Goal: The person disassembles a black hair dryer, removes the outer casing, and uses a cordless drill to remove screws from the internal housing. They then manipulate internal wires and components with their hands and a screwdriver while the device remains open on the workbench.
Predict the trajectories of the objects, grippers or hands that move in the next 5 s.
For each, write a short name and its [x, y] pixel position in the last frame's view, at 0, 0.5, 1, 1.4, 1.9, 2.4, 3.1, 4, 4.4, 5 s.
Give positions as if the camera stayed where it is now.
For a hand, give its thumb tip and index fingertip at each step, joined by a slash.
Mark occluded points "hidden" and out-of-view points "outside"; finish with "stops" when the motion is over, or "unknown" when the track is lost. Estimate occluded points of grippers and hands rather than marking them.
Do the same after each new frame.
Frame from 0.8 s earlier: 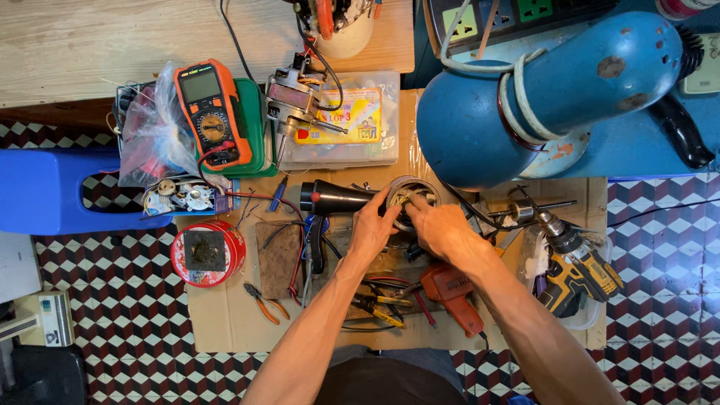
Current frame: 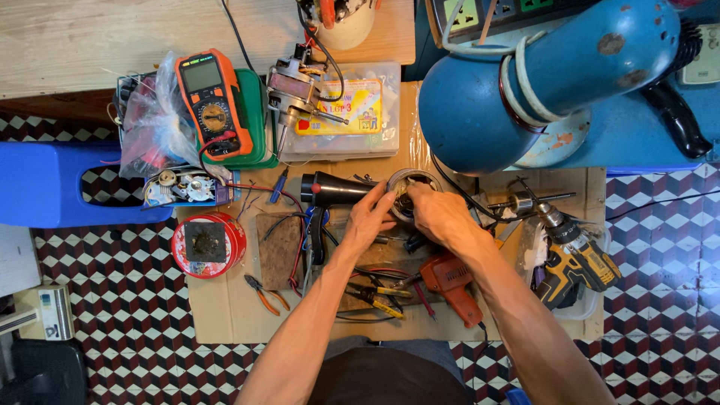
black hair dryer: [333, 191] [333, 191] [336, 184] [339, 182] [333, 181] [336, 190] [394, 191] [402, 183] [410, 178] [417, 172]
orange soldering gun: [447, 278] [444, 265] [450, 263] [453, 262] [452, 259] [447, 259] [452, 264] [440, 269] [431, 285] [431, 285]
left hand: [389, 194]/[384, 180] [320, 236]/[314, 223] [328, 198]/[311, 195] [333, 201]/[319, 194] [334, 197]/[322, 192] [346, 218]/[327, 201] [393, 225]/[374, 203] [402, 223]/[382, 188] [418, 225]/[397, 189] [413, 203]/[425, 190]
right hand: [423, 208]/[415, 194] [443, 273]/[464, 240] [462, 285]/[485, 254] [453, 294]/[474, 264] [450, 294]/[470, 265] [436, 279]/[453, 249] [437, 287]/[452, 255] [440, 254]/[455, 225] [444, 198]/[463, 173] [452, 173]/[452, 161]

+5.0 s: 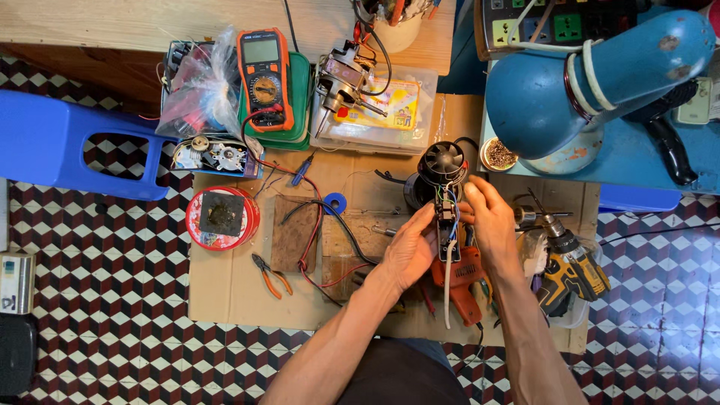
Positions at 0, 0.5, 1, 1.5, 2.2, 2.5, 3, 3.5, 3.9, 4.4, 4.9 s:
black hair dryer: [441, 179] [440, 179] [445, 178] [439, 182] [434, 182] [431, 184] [433, 186] [433, 185] [432, 186] [428, 187] [426, 188]
left hand: [428, 210]/[438, 200] [429, 210]/[447, 208] [437, 213]/[450, 211] [423, 211]/[438, 212] [431, 219]/[440, 210] [425, 220]/[432, 206] [428, 222]/[434, 205] [425, 221]/[430, 205] [422, 223]/[426, 206] [419, 248]/[415, 239] [416, 247]/[415, 243]
right hand: [469, 186]/[466, 177] [440, 227]/[449, 203] [446, 227]/[454, 203] [458, 233]/[469, 213] [489, 278]/[496, 269] [456, 263]/[454, 258] [425, 273]/[445, 260] [448, 237]/[445, 238] [439, 226]/[437, 232] stops

